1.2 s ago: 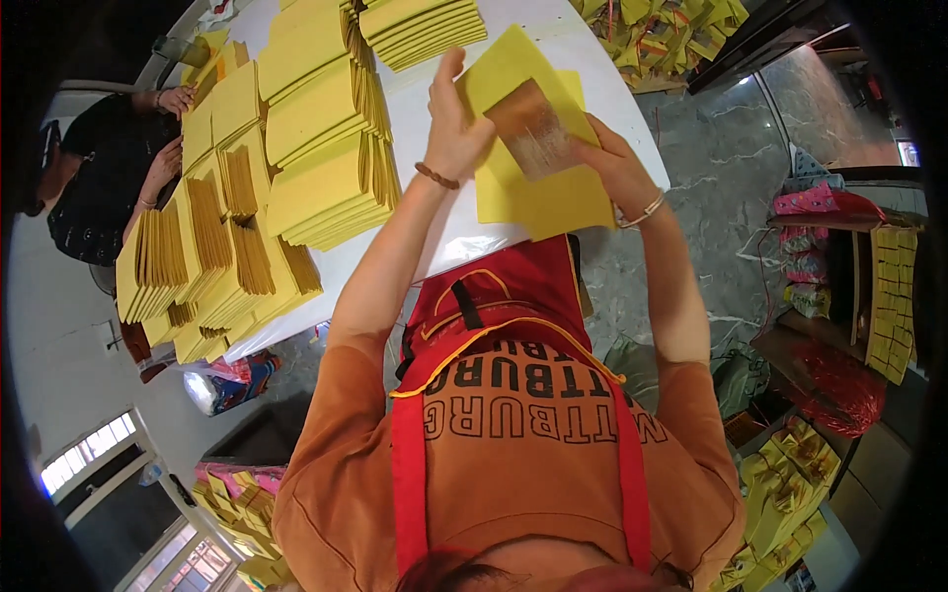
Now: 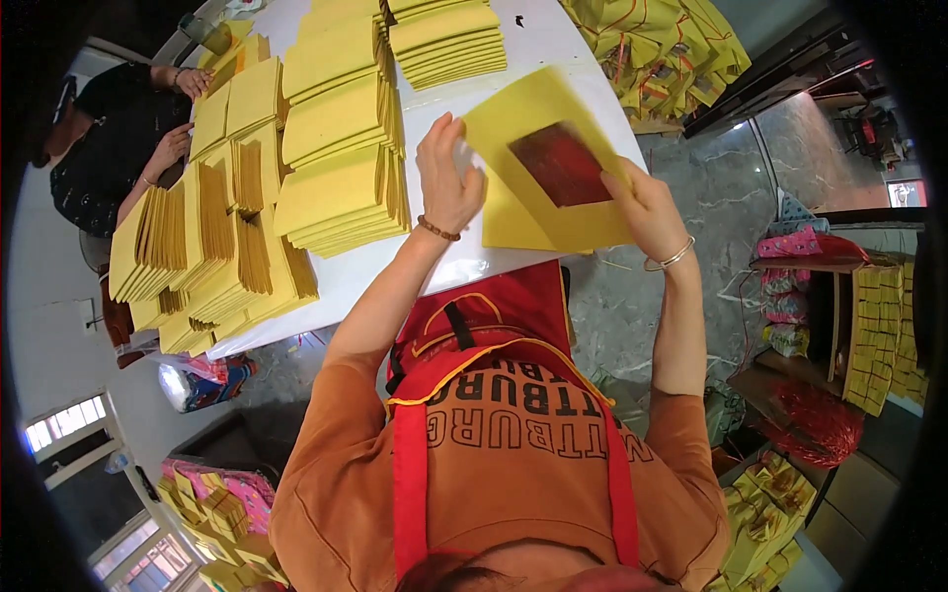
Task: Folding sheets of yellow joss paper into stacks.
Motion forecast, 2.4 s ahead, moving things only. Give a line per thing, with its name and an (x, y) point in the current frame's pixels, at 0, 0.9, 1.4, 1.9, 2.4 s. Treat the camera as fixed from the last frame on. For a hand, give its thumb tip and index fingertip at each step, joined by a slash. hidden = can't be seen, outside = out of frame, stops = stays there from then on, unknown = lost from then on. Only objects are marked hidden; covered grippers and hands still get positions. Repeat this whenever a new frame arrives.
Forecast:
yellow joss paper sheet with foil patch: (557, 160) (540, 212) (537, 209) (532, 183) (530, 183)
left hand: (475, 169)/(466, 127) (498, 218)/(509, 201) (500, 223)/(503, 201) (495, 188)/(489, 184) (490, 181)/(483, 183)
right hand: (604, 181)/(599, 158) (594, 216)/(599, 185) (569, 225)/(568, 215) (571, 201)/(585, 173) (573, 194)/(578, 181)

